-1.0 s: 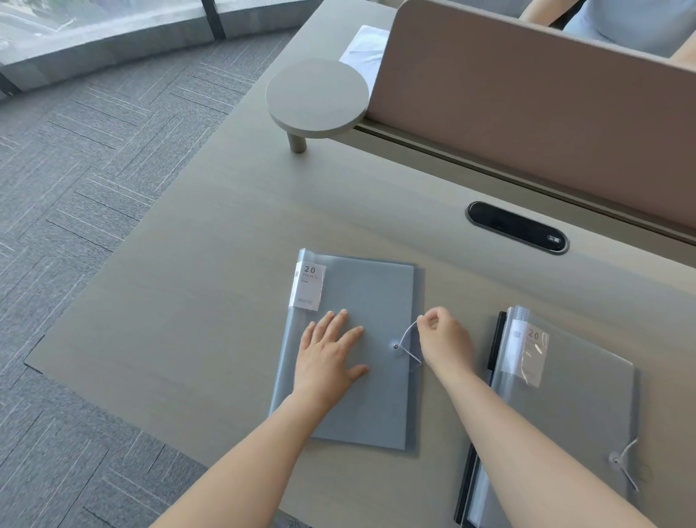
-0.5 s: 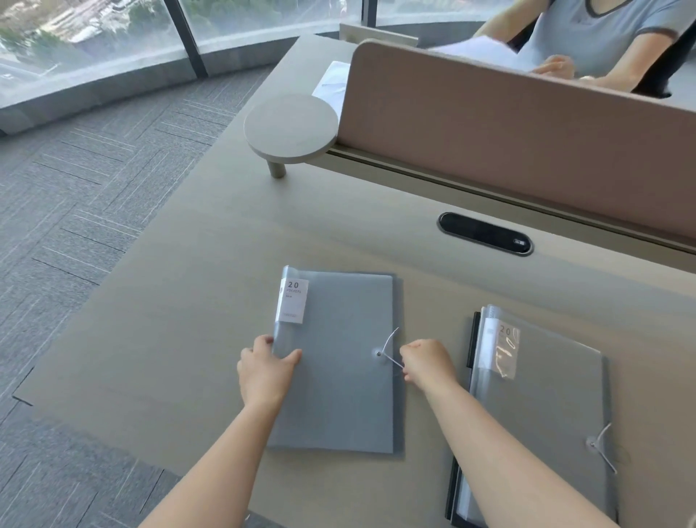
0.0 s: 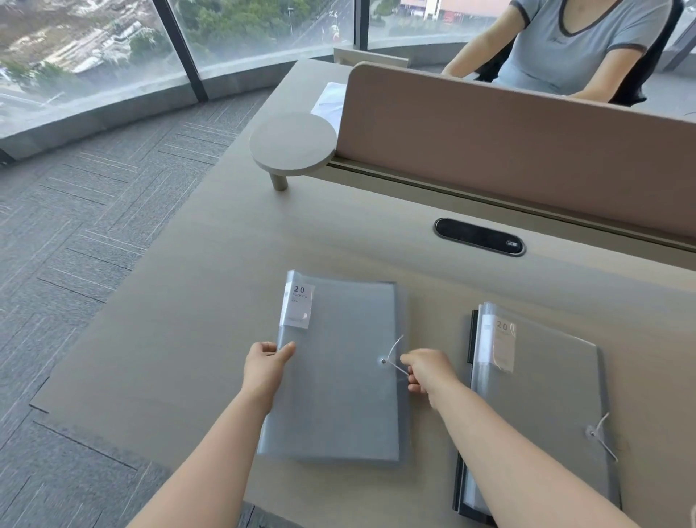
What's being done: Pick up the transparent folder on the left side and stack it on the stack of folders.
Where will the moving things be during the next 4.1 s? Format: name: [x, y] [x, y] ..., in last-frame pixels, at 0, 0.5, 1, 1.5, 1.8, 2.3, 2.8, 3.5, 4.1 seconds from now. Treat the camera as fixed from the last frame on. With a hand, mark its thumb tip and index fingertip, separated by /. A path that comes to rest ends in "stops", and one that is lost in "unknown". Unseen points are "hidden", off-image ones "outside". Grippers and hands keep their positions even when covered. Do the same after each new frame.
transparent folder with string clasp: [335, 368] [385, 350] [521, 387] [550, 417] [550, 421] [544, 424] [523, 411] [485, 372] [488, 372]
stack of gray and black folders: [538, 416] [538, 416] [538, 416] [538, 416] [538, 416] [538, 416] [517, 421] [484, 384] [488, 384]
left hand: [293, 345]/[280, 352] [331, 323]/[322, 330] [460, 360]/[454, 358] [501, 385]/[491, 380] [506, 392]/[485, 380] [502, 400]/[480, 387] [488, 390]/[480, 394] [450, 351]/[447, 354] [438, 352]/[412, 337]
right hand: [406, 366]/[406, 366] [459, 346]/[456, 356] [599, 396]/[589, 399] [618, 430]/[613, 440] [616, 434]/[621, 447] [619, 441]/[608, 444] [600, 434]/[592, 440] [553, 399]/[546, 379] [584, 434]/[574, 423]

